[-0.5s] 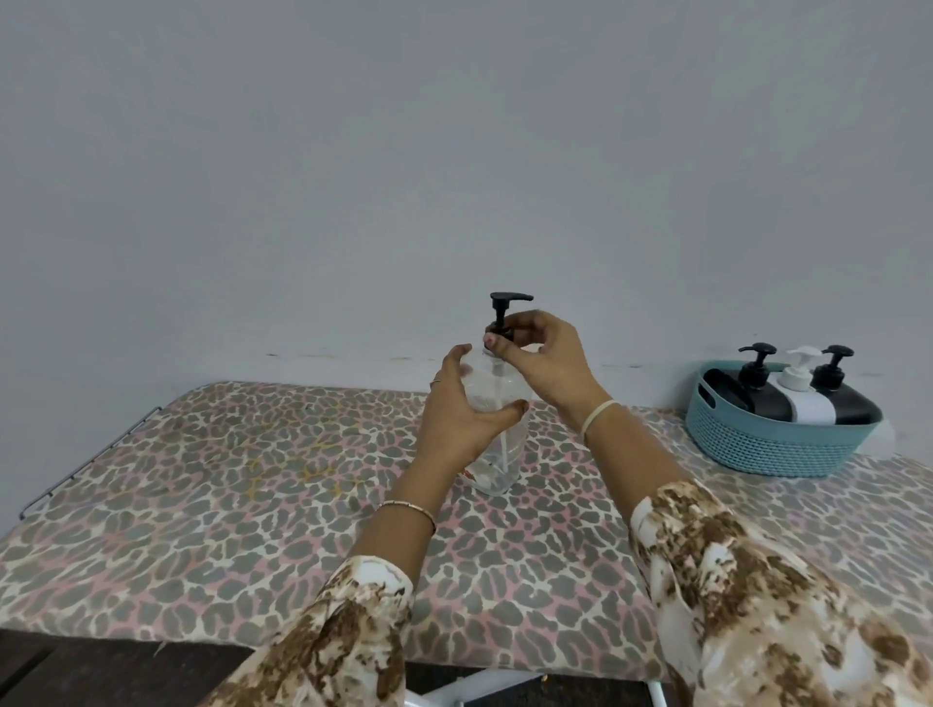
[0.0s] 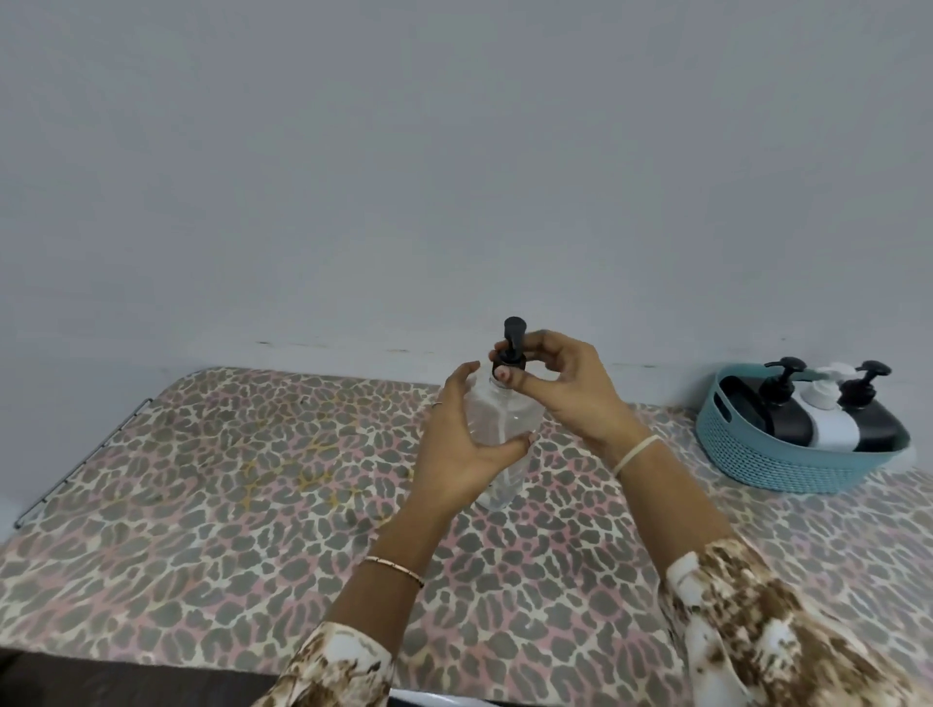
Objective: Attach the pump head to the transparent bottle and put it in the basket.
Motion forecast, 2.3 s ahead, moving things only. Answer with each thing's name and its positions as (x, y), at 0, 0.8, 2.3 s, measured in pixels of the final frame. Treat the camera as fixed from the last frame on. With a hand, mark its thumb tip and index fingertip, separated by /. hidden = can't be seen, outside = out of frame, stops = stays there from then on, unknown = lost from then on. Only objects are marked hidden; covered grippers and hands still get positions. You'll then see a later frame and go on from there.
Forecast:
transparent bottle: (500, 431) (501, 406) (702, 360)
black pump head: (513, 344) (510, 349) (714, 317)
left hand: (532, 432)/(479, 362) (534, 429)/(483, 371) (713, 394)/(643, 313)
right hand: (496, 370)/(499, 351) (507, 362)/(513, 361) (706, 320)/(762, 298)

